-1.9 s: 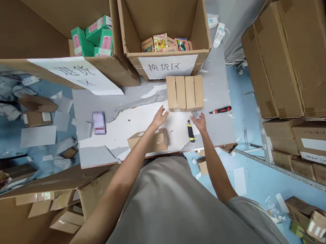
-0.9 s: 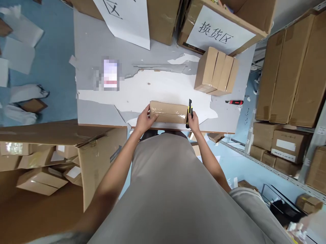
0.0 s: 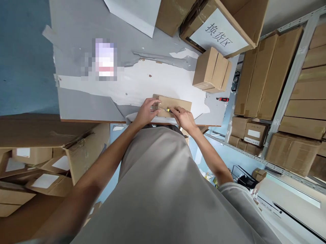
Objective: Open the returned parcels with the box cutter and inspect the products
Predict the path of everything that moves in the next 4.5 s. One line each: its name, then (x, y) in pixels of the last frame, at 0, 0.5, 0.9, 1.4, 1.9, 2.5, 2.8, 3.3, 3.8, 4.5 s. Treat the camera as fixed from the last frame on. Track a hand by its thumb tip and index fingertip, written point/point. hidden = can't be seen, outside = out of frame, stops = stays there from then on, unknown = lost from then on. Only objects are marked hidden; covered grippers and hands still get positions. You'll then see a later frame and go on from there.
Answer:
yellow and black box cutter: (172, 111) (171, 109) (171, 107) (172, 106) (170, 104) (170, 105) (169, 105) (188, 107) (198, 110) (200, 111)
left hand: (159, 111)/(161, 102) (159, 111)/(161, 101) (159, 109)/(160, 100) (159, 107)/(158, 98) (158, 107)/(158, 98) (159, 108)/(159, 99) (159, 107)/(159, 98) (158, 107)/(158, 98) (161, 107)/(157, 99) (159, 106)/(150, 99)
right hand: (174, 113)/(168, 108) (177, 112)/(169, 106) (176, 109)/(168, 104) (178, 108)/(170, 104) (176, 107)/(167, 102) (176, 108)/(168, 103) (175, 107)/(168, 103) (191, 108)/(186, 107) (201, 112)/(193, 110) (199, 112)/(194, 109)

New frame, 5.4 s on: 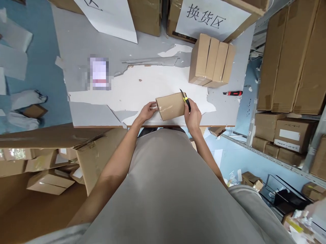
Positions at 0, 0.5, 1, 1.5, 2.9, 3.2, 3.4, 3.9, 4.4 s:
small taped cardboard parcel: (171, 106) (173, 105) (173, 105) (173, 105) (171, 105) (172, 105) (172, 104) (171, 104) (175, 101)
yellow and black box cutter: (186, 101) (176, 113) (166, 116) hidden (166, 118) (168, 118) (165, 120) (190, 109) (189, 108)
left hand: (159, 108)/(156, 103) (161, 100)/(161, 96) (161, 100)/(161, 97) (162, 100)/(161, 97) (162, 98)/(158, 97) (162, 99)/(158, 97) (161, 98)/(158, 97) (162, 97)/(158, 95) (185, 107)/(183, 99)
right hand: (188, 104)/(186, 98) (175, 115)/(174, 109) (165, 121)/(167, 113) unknown

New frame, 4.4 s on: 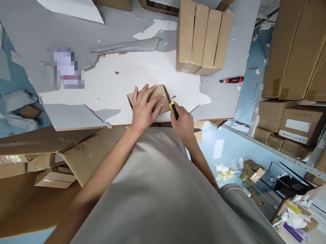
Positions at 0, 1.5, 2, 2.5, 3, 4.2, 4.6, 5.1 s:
small taped cardboard parcel: (153, 99) (135, 107) (147, 104) (150, 103) (150, 105) (151, 107) (151, 106) (144, 106)
yellow and black box cutter: (172, 106) hidden (177, 107) (150, 113) (142, 110) (182, 107) (187, 105) (182, 106)
left hand: (166, 105)/(164, 95) (134, 120)/(126, 103) (130, 112)/(124, 98) (135, 110)/(133, 99) (135, 109)/(135, 100) (136, 110)/(133, 102) (136, 110)/(133, 103) (125, 108)/(118, 102)

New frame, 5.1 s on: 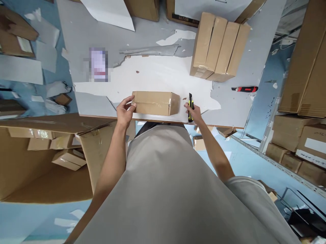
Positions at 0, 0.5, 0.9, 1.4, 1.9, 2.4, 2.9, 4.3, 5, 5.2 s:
small taped cardboard parcel: (155, 103) (173, 103) (174, 103) (174, 102) (175, 102) (175, 101) (175, 101) (168, 101) stops
yellow and black box cutter: (191, 108) (187, 107) (172, 101) (114, 112) (109, 114) (110, 116) (119, 117) (213, 111) (210, 115) (208, 117)
left hand: (138, 102)/(134, 97) (154, 105)/(152, 97) (156, 94)/(158, 90) (163, 96)/(162, 92) (164, 96)/(163, 93) (164, 96)/(163, 91) (163, 95)/(161, 91) (165, 103)/(158, 89) stops
right hand: (184, 101)/(186, 106) (185, 101)/(190, 107) (184, 100)/(188, 106) (161, 113)/(164, 110) (158, 114)/(162, 114) (158, 115)/(161, 113) (158, 116)/(160, 116) (188, 110)/(188, 101) (185, 115)/(188, 105) (188, 121)/(189, 114)

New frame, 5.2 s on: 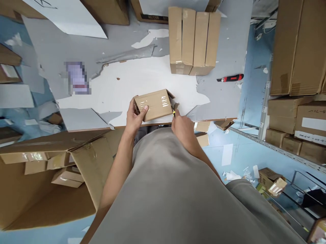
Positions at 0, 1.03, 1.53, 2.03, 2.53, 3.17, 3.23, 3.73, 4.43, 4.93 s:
small taped cardboard parcel: (154, 105) (146, 107) (155, 104) (156, 106) (158, 102) (157, 99) (157, 100) (154, 105) stops
yellow and black box cutter: (174, 114) (192, 106) stops
small green keychain trinket: hidden hidden hidden (168, 105) (168, 105) (168, 105) (168, 105) (169, 103) (164, 104) (114, 100)
left hand: (148, 107)/(140, 95) (126, 108)/(126, 105) (135, 102)/(139, 102) (149, 116)/(145, 111) (151, 113)/(150, 96) (138, 107)/(137, 89) (140, 106)/(138, 89) (163, 108)/(166, 104) (163, 108)/(169, 103) (111, 108)/(112, 94)
right hand: (174, 120)/(175, 113) (175, 100)/(170, 99) (179, 104)/(180, 94) (174, 90)/(178, 96) (169, 93)/(172, 89) (185, 101)/(183, 87) (183, 101)/(182, 87) (173, 107)/(172, 106) (169, 108)/(167, 106) (115, 104)/(114, 103)

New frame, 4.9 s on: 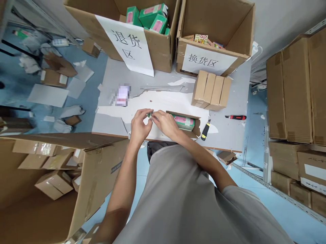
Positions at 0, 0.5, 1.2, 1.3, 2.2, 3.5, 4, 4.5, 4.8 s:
small taped cardboard parcel: (184, 125) (182, 125) (184, 122) (184, 122) (185, 121) (191, 108) stops
green and pink product box: (184, 123) (184, 123) (183, 122) (183, 121) (187, 122) (168, 109) (157, 105) (157, 105) (161, 106)
small green keychain trinket: (150, 115) (164, 112) (164, 112) (164, 112) (164, 112) hidden hidden hidden hidden
left hand: (150, 119)/(154, 110) (172, 128)/(176, 121) (176, 129)/(176, 116) (176, 128)/(177, 114) (177, 127)/(182, 119) (162, 93)/(159, 84) (154, 82)/(157, 83) (156, 86)/(158, 84) (162, 90)/(162, 86)
right hand: (153, 117)/(151, 117) (192, 124)/(189, 122) (189, 123)/(186, 119) (190, 122)/(186, 117) (193, 120)/(189, 115) (170, 127)/(187, 113) (158, 120)/(164, 118) (157, 120)/(170, 112) (160, 122)/(170, 109)

